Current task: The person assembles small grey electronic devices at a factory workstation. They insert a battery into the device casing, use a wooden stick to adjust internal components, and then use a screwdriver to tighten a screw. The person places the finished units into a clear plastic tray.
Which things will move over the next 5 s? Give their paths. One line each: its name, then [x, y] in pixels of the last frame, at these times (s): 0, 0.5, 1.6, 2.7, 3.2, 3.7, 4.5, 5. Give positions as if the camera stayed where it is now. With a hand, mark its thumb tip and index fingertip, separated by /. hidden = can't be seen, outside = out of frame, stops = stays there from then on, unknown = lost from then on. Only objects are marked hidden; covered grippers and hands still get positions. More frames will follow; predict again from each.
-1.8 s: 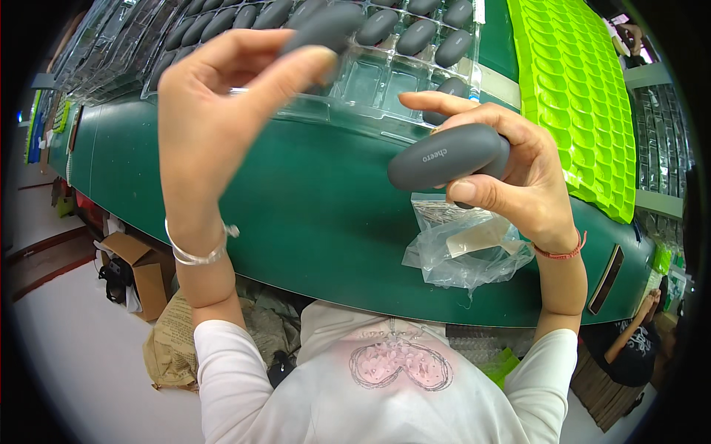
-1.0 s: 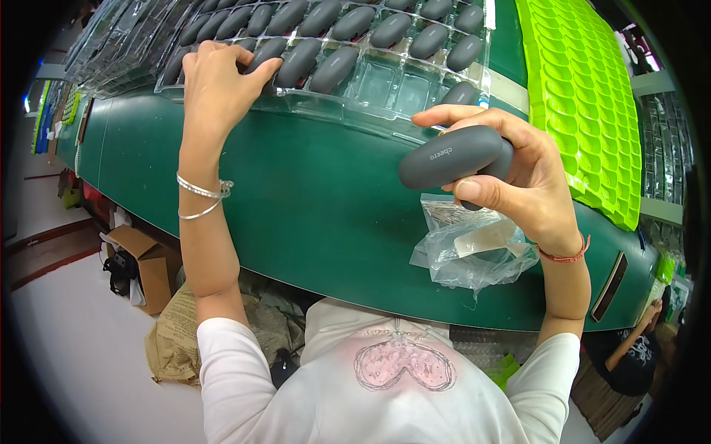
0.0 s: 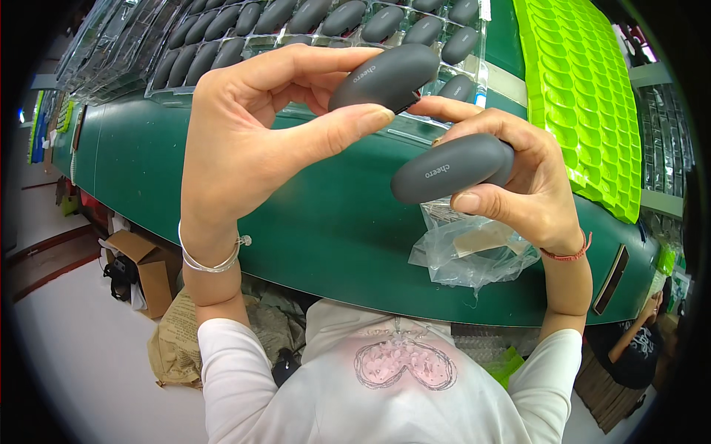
grey oval earbud case: [448, 168] [446, 166] [446, 168] [443, 176] [442, 183] [443, 179] [444, 179] [441, 173]
grey oval earbud case: [384, 81] [265, 25] hidden [251, 57] stops
grey oval earbud case: [228, 55] hidden [269, 19] [394, 102] [404, 119] [401, 114] [398, 115] [218, 36]
left hand: [364, 123]/[366, 57] [269, 40]/[248, 27] [271, 42]/[261, 27] [365, 149]/[378, 78] [374, 153]/[383, 100] [377, 141]/[381, 101] [370, 154]/[383, 90] [223, 46]/[210, 37]
right hand: [457, 212]/[442, 146] [456, 208]/[441, 140] [456, 213]/[441, 146] [450, 217]/[441, 156] [451, 233]/[439, 156] [452, 223]/[439, 150] [451, 221]/[441, 153] [451, 215]/[438, 155]

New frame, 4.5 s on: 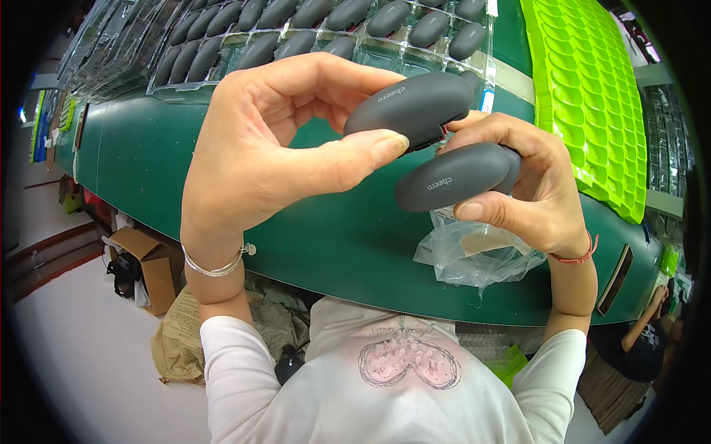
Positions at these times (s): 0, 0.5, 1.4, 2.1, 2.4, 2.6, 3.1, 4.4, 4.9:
grey oval earbud case: [408, 110] [221, 30] [225, 58] stops
grey oval earbud case: [204, 60] [201, 54] [199, 50] [377, 87] [369, 87] [367, 85] [201, 54] [200, 61] [200, 61]
grey oval earbud case: [183, 63] [183, 63] [183, 63] [183, 63] [183, 63] [183, 63] hidden [370, 67] [380, 84]
left hand: [377, 151]/[390, 85] [226, 41]/[212, 33] [207, 49]/[187, 55] [351, 98]/[369, 74] [335, 86]/[361, 71] [340, 89]/[363, 69] [206, 57]/[189, 56] [333, 72]/[349, 43] [366, 121]/[356, 58]

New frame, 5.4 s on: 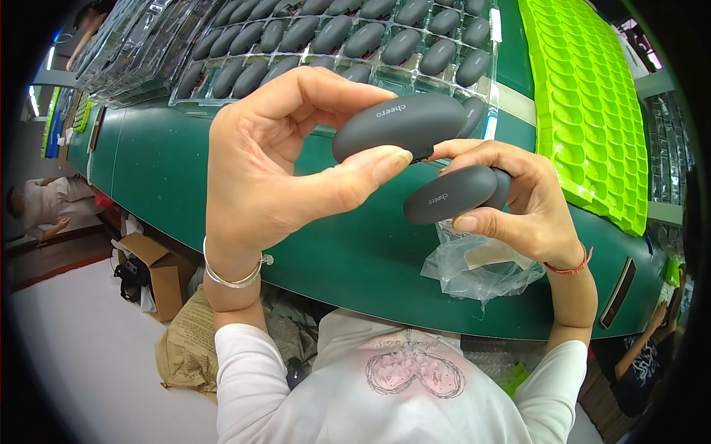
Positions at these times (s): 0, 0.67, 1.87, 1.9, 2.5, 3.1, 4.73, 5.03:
grey oval earbud case: [450, 195] [451, 194] [456, 168] [453, 166] [446, 140] [438, 129] [385, 96] [388, 94]
grey oval earbud case: [500, 189] [500, 188] [505, 179] [504, 176] [498, 179] [498, 163] [523, 186] [501, 158]
grey oval earbud case: [399, 129] [207, 65] [204, 79] stops
left hand: [387, 168]/[375, 100] [209, 68]/[193, 69] [259, 50]/[252, 43] [288, 51]/[283, 44] [438, 176]/[441, 116] [431, 175]/[426, 96] [380, 108]/[374, 84] [397, 104]/[395, 81]
right hand: [459, 226]/[447, 180] [457, 227]/[447, 177] [460, 198]/[455, 160] [460, 196]/[455, 160] [476, 161]/[461, 131] [491, 189]/[478, 99] [476, 223]/[521, 133] [470, 201]/[493, 109]

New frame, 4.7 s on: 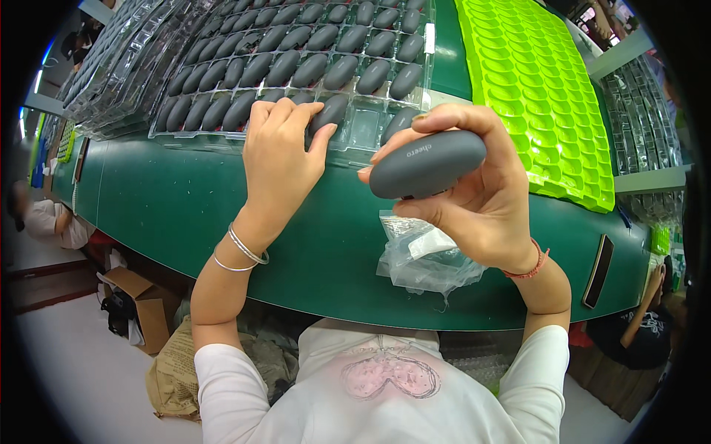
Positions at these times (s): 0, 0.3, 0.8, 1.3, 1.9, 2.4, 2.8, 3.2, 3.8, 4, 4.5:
grey oval earbud case: [428, 164] [412, 148] [388, 151] [365, 118] [370, 119] [368, 118] stops
left hand: [326, 128]/[318, 108] [336, 122]/[332, 103] [380, 172]/[376, 124] [366, 134]/[365, 99] [368, 129]/[366, 98] [372, 130]/[369, 99] [314, 50]/[307, 41] [298, 45]/[284, 40] [250, 40]/[243, 43] [253, 47]/[246, 41] [254, 49]/[246, 34]
right hand: [400, 208]/[421, 121] [397, 193]/[404, 110] [388, 186]/[385, 120] [420, 129]/[418, 107] [419, 135]/[414, 113] [421, 140]/[418, 120] stops

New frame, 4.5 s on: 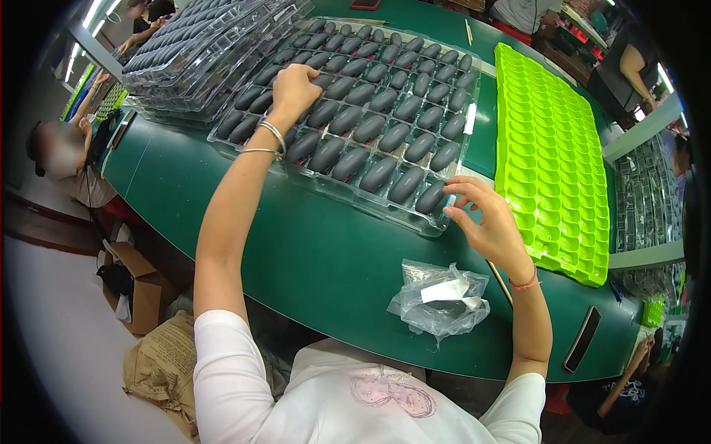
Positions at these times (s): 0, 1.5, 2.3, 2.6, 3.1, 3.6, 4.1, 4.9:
left hand: [318, 89]/[313, 72] [283, 106]/[288, 99] [252, 102]/[251, 97] [258, 106]/[255, 99] [245, 104]/[233, 97] [205, 114]/[210, 118] [220, 124]/[221, 122] [215, 127]/[216, 126]
right hand: [448, 213]/[450, 194] [452, 211]/[452, 193] [455, 205]/[458, 181] [453, 207]/[455, 185] [459, 202]/[465, 176] [479, 195]/[482, 168] [498, 154]/[477, 157] [481, 144]/[467, 149]

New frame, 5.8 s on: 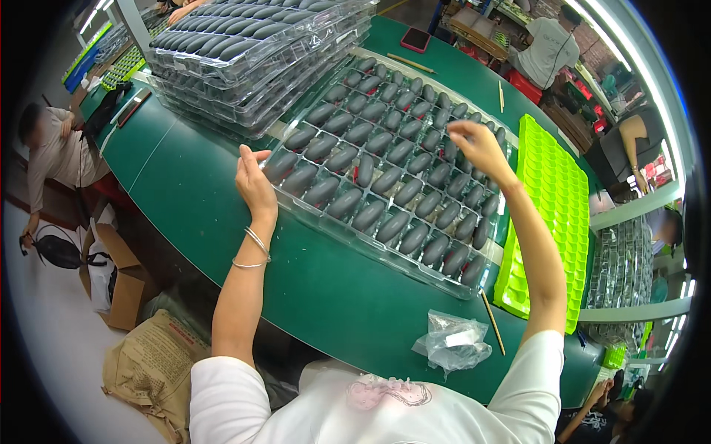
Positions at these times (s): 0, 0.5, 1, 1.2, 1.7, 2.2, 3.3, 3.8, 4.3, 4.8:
grey oval earbud case: [429, 93] [401, 76] [395, 78] [398, 78] [418, 87] [418, 87] [418, 87] [418, 87] hidden hidden
left hand: [241, 149]/[269, 158] [249, 149]/[268, 157] [252, 150]/[268, 158] [256, 150]/[269, 159] [262, 150]/[269, 158] stops
right hand: [453, 137]/[450, 129] [416, 84]/[399, 75] [405, 86]/[392, 75] [403, 83]/[394, 71] [441, 96]/[427, 84] [438, 101]/[425, 90] [457, 109]/[446, 97] [449, 112]/[438, 100] [416, 67]/[412, 58] [435, 54]/[434, 46]

